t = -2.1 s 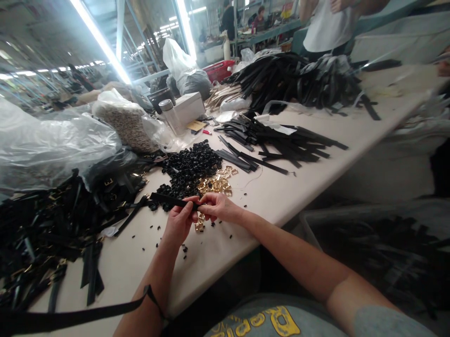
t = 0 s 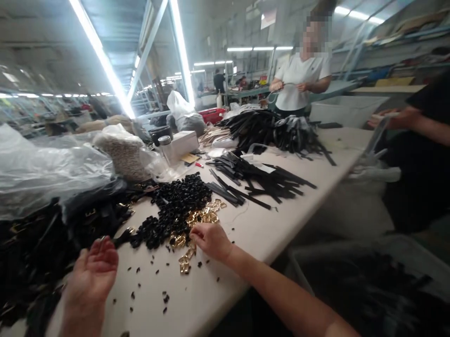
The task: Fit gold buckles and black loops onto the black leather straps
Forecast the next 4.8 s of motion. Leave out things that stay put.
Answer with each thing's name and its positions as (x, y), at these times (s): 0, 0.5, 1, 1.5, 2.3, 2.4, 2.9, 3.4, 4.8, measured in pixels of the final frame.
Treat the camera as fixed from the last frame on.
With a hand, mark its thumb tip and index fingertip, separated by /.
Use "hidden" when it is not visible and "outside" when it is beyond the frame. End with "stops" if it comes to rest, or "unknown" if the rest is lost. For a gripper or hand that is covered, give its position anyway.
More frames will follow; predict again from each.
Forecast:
black leather strap: (221, 195) (221, 191) (177, 236) (181, 241) (187, 244) (188, 245) (192, 234) (198, 239) (205, 237)
left hand: (87, 245)/(96, 248) (161, 237)/(157, 227) (166, 237)/(169, 230) (165, 237)/(165, 237) (177, 246)/(179, 242) (178, 247)/(181, 245) (169, 250)/(173, 259) (175, 241)/(177, 247) (173, 240)/(169, 243)
right hand: (192, 232)/(193, 235) (226, 198)/(227, 197) (201, 227)/(207, 233) (198, 237)/(200, 239) (183, 245)/(185, 246) (183, 247)/(186, 247) (191, 233)/(192, 235) (181, 245)/(182, 239) (185, 238)/(188, 240)

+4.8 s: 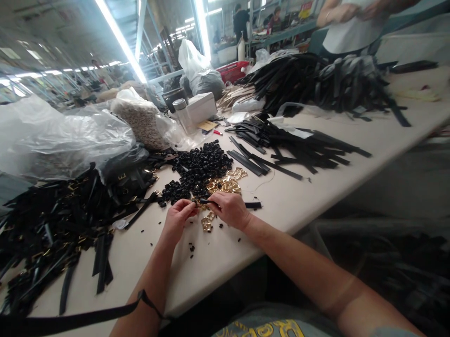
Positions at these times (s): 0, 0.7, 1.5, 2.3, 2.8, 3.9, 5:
gold buckle: hidden hidden hidden hidden (204, 206) (195, 203) (197, 199)
left hand: (196, 204)/(193, 206) (198, 204)/(195, 203) (206, 209)/(202, 208) (210, 215)/(211, 216) (204, 211)/(207, 213) (197, 205)/(194, 203) (199, 205)/(193, 195)
right hand: (208, 203)/(210, 204) (205, 206)/(210, 207) (200, 215)/(201, 203) (212, 198)/(215, 200) (210, 200)/(215, 201) (208, 212)/(210, 217) (208, 206)/(211, 209)

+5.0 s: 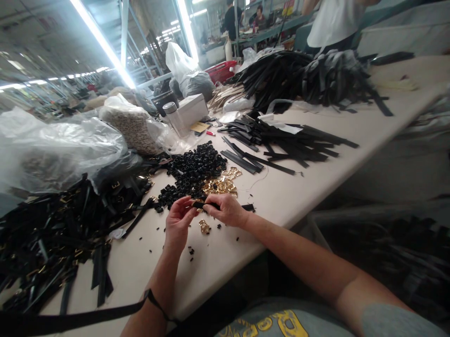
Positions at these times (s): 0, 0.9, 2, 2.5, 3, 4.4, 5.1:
black leather strap: (222, 207) (223, 207) (222, 210) (222, 207) (216, 209) (209, 211) (213, 210)
gold buckle: (193, 202) (193, 207) (198, 208) (200, 206) (193, 206) (203, 211) (203, 209)
left hand: (195, 208)/(189, 198) (193, 210)/(190, 206) (194, 214)/(196, 212) (201, 211)/(197, 206) (191, 210)/(189, 207) (206, 216)/(206, 204) (201, 216)/(202, 208)

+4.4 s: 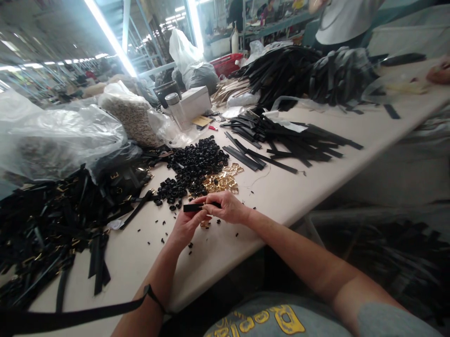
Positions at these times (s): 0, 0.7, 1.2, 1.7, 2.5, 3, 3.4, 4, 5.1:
black leather strap: (210, 206) (214, 206) (219, 196) (195, 183) (191, 165) (183, 175) (181, 182) (181, 186) (182, 198)
gold buckle: (204, 206) (204, 204) (201, 206) (193, 197) (202, 190) (198, 197) (195, 201) (195, 203) (193, 205)
left hand: (207, 211)/(207, 199) (201, 211)/(203, 203) (204, 212)/(202, 212) (193, 202)/(192, 199) (175, 198)/(175, 199) (174, 209)/(174, 209) (184, 202)/(179, 202) (187, 201)/(185, 202) (192, 211)/(188, 209)
right hand: (205, 208)/(210, 213) (204, 210)/(208, 213) (199, 202)/(209, 204) unknown

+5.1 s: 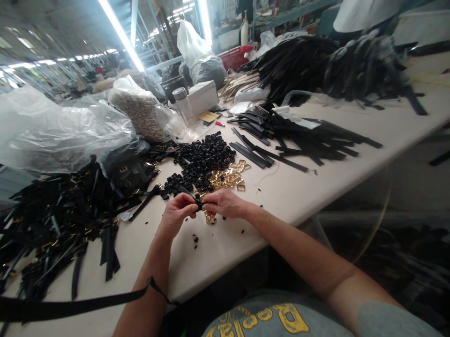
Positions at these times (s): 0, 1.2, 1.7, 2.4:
black leather strap: (188, 194) (187, 183) (192, 186) (182, 201)
left hand: (198, 207)/(193, 205) (200, 201)/(202, 198) (196, 198)/(194, 197) (202, 210)/(202, 198)
right hand: (203, 209)/(207, 215) (201, 206)/(198, 202) (200, 200)/(203, 203) (204, 209)/(199, 210)

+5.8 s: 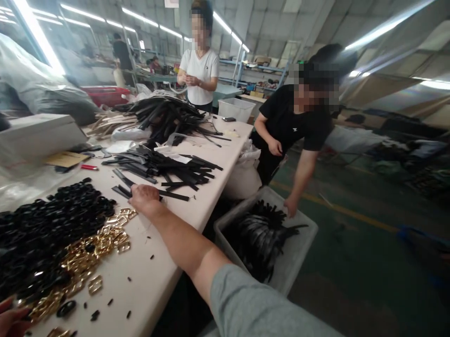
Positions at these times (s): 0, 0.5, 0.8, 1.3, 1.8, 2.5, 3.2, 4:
black leather strap: (130, 195) (106, 217) (84, 238) (13, 305) (11, 301) (18, 301) (16, 300) outside

